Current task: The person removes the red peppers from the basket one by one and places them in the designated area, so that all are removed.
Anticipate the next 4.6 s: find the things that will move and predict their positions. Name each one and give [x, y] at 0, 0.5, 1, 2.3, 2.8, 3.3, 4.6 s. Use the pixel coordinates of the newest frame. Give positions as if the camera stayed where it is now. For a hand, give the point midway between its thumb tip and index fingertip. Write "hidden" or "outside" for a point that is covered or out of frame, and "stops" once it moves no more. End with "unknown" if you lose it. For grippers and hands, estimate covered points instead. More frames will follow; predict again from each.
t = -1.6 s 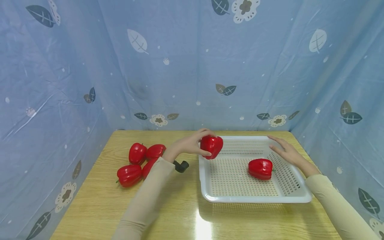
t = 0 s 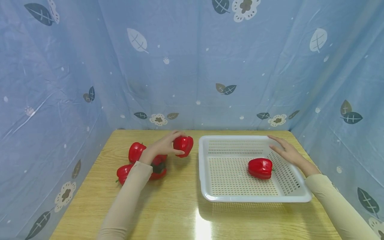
red bell pepper: [184, 146] [180, 149] [178, 154] stops
left hand: [186, 145] [183, 149] [181, 153] [185, 150] [194, 144] [201, 140] [239, 150]

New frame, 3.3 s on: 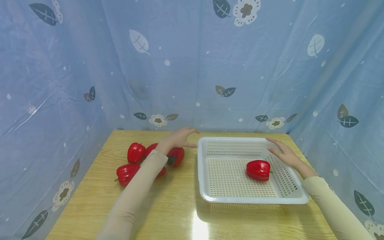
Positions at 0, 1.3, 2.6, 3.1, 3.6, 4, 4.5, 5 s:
left hand: [200, 141] [238, 151] [263, 164] [266, 168] [267, 171] [267, 172] [266, 172] [263, 170]

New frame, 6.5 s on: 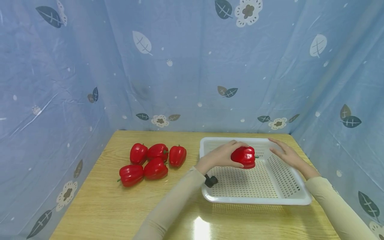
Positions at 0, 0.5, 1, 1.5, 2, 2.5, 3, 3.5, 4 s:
red bell pepper: [244, 157] [239, 152] [230, 151] [221, 152] [209, 152] [197, 153] [188, 156] [183, 162] [180, 168]
left hand: [248, 158] [242, 153] [233, 151] [222, 151] [211, 153] [198, 154] [189, 157] [185, 163] [183, 169]

